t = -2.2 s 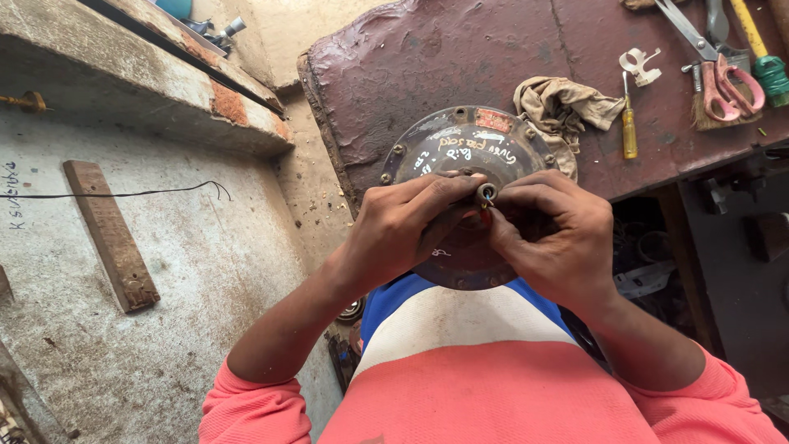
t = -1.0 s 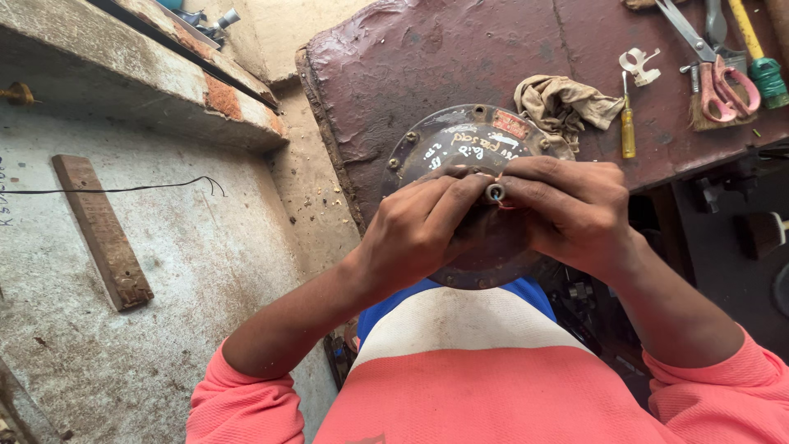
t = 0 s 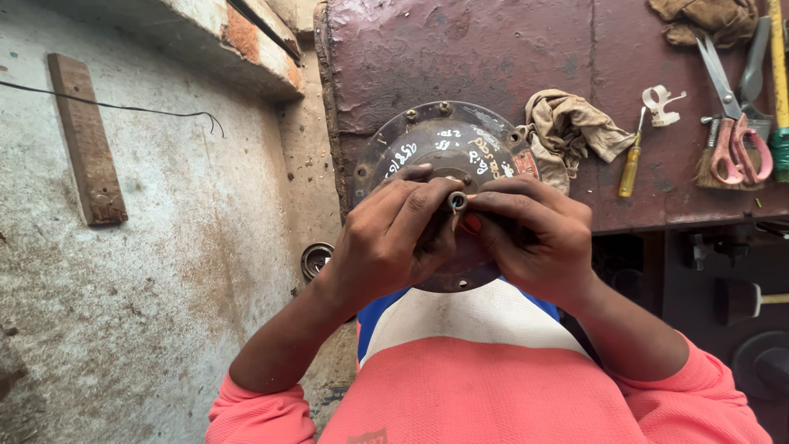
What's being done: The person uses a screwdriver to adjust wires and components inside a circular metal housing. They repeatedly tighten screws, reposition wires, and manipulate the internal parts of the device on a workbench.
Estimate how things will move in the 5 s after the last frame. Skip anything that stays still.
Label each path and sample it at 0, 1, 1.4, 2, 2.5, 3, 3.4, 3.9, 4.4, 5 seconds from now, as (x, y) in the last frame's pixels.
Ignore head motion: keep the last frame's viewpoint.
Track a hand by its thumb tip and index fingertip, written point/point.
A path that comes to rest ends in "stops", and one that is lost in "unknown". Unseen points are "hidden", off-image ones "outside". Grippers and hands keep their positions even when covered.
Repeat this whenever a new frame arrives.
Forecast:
round metal fan motor housing: (444, 195) (455, 199) (459, 203) (448, 198) (448, 196) (449, 195) (449, 194) (453, 199) stops
small yellow-handled screwdriver: (632, 158) (632, 158) (632, 158) (632, 158) (632, 158) (632, 158) (639, 153) (484, 245) (474, 250) (464, 248)
left hand: (456, 215)/(450, 182) (486, 243)/(469, 195) (500, 235)/(483, 191) (455, 237)/(459, 196) (451, 220)/(457, 188) (447, 216)/(453, 183) (454, 213)/(460, 178) (449, 209)/(453, 175) (446, 200)/(453, 176) (447, 194)/(453, 169)
right hand: (472, 217)/(471, 197) (490, 233)/(497, 213) (510, 238)/(515, 221) (476, 226)/(485, 205) (477, 212)/(482, 197) (503, 206)/(503, 197) (628, 146)/(641, 140) (480, 261)/(492, 228) (460, 265)/(475, 237) (454, 260)/(471, 235)

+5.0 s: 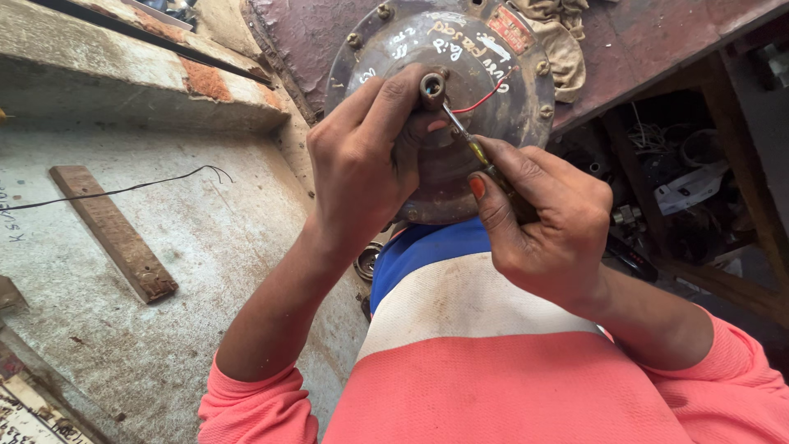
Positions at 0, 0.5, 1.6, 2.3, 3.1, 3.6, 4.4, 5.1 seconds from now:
round metal fan motor housing: (441, 109) (436, 101) (419, 113) (424, 110) (419, 121) (410, 118) stops
small yellow-handled screwdriver: (481, 154) (487, 149) (466, 158) (469, 119) (471, 130) (551, 120) (516, 81) (550, 110)
left hand: (435, 103)/(427, 68) (445, 117)/(433, 54) (395, 103)/(384, 106) (457, 68)/(396, 72) (459, 61)/(427, 44) (450, 80)/(427, 57) (372, 61)/(389, 4) (415, 63)/(405, 27)
right hand: (475, 173)/(481, 134) (482, 170)/(485, 133) (460, 177)/(459, 136) (460, 138)/(459, 101) (462, 145)/(455, 108) (507, 138)/(511, 94) (472, 94)/(466, 61) (499, 119)/(496, 87)

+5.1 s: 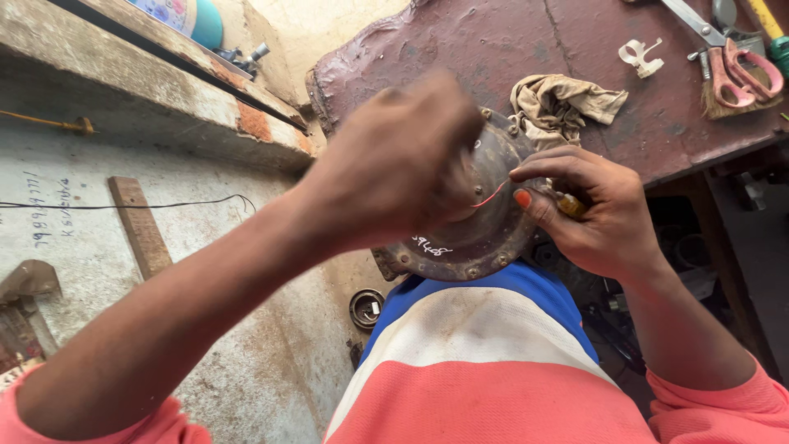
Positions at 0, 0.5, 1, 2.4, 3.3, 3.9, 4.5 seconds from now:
small yellow-handled screwdriver: (561, 200) (546, 195) (535, 185) (565, 182) (670, 120) (610, 94) (610, 94)
left hand: (461, 151)/(457, 126) (458, 185)/(453, 169) (450, 174)/(456, 161) (491, 178)/(493, 156) (483, 206)/(481, 195) (499, 218)/(498, 204) (499, 223)/(493, 206)
right hand: (518, 200)/(518, 175) (505, 192)/(506, 169) (481, 185)/(481, 158) (515, 204)/(519, 151) (612, 107)/(629, 67) (539, 183)/(544, 176) (551, 201)/(550, 191)

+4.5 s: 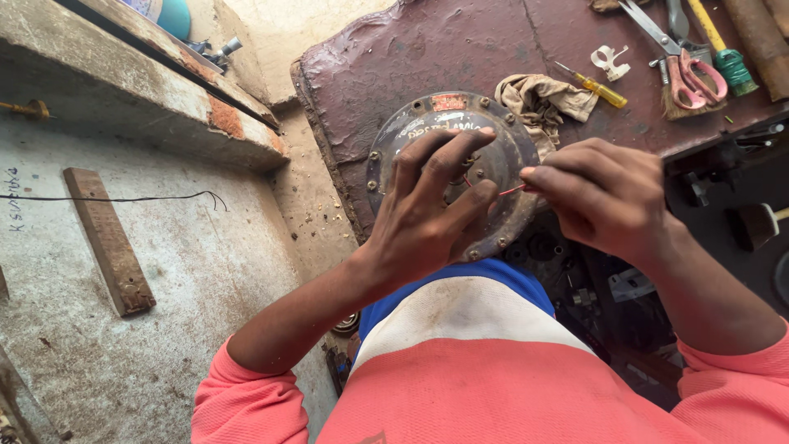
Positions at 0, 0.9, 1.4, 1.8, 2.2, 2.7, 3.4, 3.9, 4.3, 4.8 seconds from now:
left hand: (493, 209)/(489, 191) (485, 166)/(478, 143) (482, 169)/(477, 146) (470, 168)/(472, 142) (464, 169)/(470, 144) (472, 168)/(468, 145) (472, 162)/(470, 141) (474, 163)/(469, 142) (469, 164)/(470, 139) (479, 228)/(475, 187)
right hand: (543, 186)/(543, 176) (495, 200)/(500, 179) (480, 201)/(485, 187) (472, 193)/(475, 174) (468, 195)/(471, 178) (450, 209)/(472, 182) (469, 202)/(478, 185) (476, 194)/(477, 183) (476, 189)/(476, 180) (498, 205)/(502, 194)

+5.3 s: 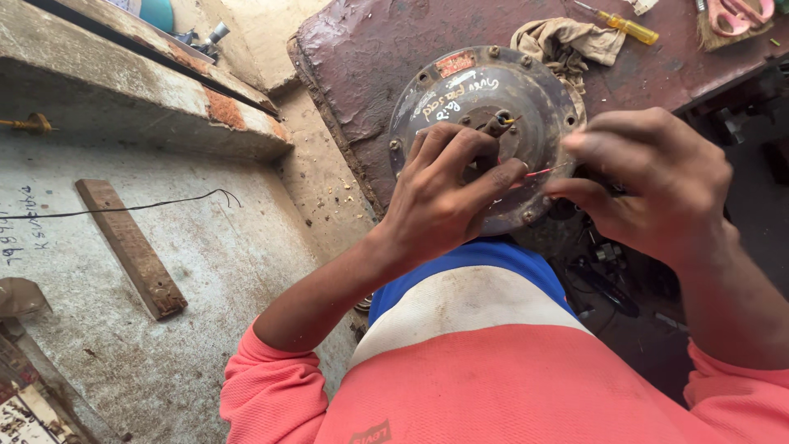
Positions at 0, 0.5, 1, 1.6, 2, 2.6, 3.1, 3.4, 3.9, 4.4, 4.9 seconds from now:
left hand: (504, 189)/(520, 166) (504, 191)/(517, 164) (518, 129)/(510, 103) (498, 116)/(490, 105) (497, 113)/(490, 102) (495, 117)/(491, 101) (496, 115)/(484, 109) (497, 113)/(484, 104) (492, 108)/(477, 103) (493, 108)/(483, 99) (496, 112)/(486, 96)
right hand: (563, 165)/(577, 152) (582, 159)/(586, 161) (512, 162)/(519, 146) (508, 159)/(513, 151) (498, 153)/(500, 141) (498, 148)/(510, 135) (489, 148)/(501, 140) (470, 172)/(494, 141) (483, 159)/(489, 136) (488, 147)/(510, 117) (495, 151)/(510, 139)

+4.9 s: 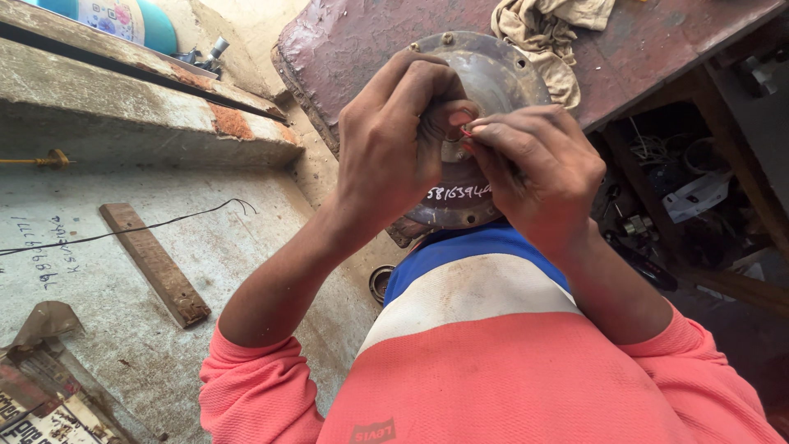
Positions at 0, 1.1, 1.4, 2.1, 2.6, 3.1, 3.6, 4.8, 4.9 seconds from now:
left hand: (463, 100)/(449, 86) (469, 92)/(453, 79) (471, 92)/(454, 78) (465, 93)/(456, 79) (469, 100)/(456, 80) (475, 75)/(459, 59) (464, 94)/(454, 72) (453, 106)/(465, 70) (455, 111)/(454, 69)
right hand: (472, 140)/(481, 127) (474, 138)/(486, 102) (471, 138)/(478, 128) (467, 131)/(478, 112) (467, 118)/(474, 102) (476, 116)/(484, 91) (471, 124)/(477, 98) (469, 133)/(488, 103) (465, 132)/(489, 100)

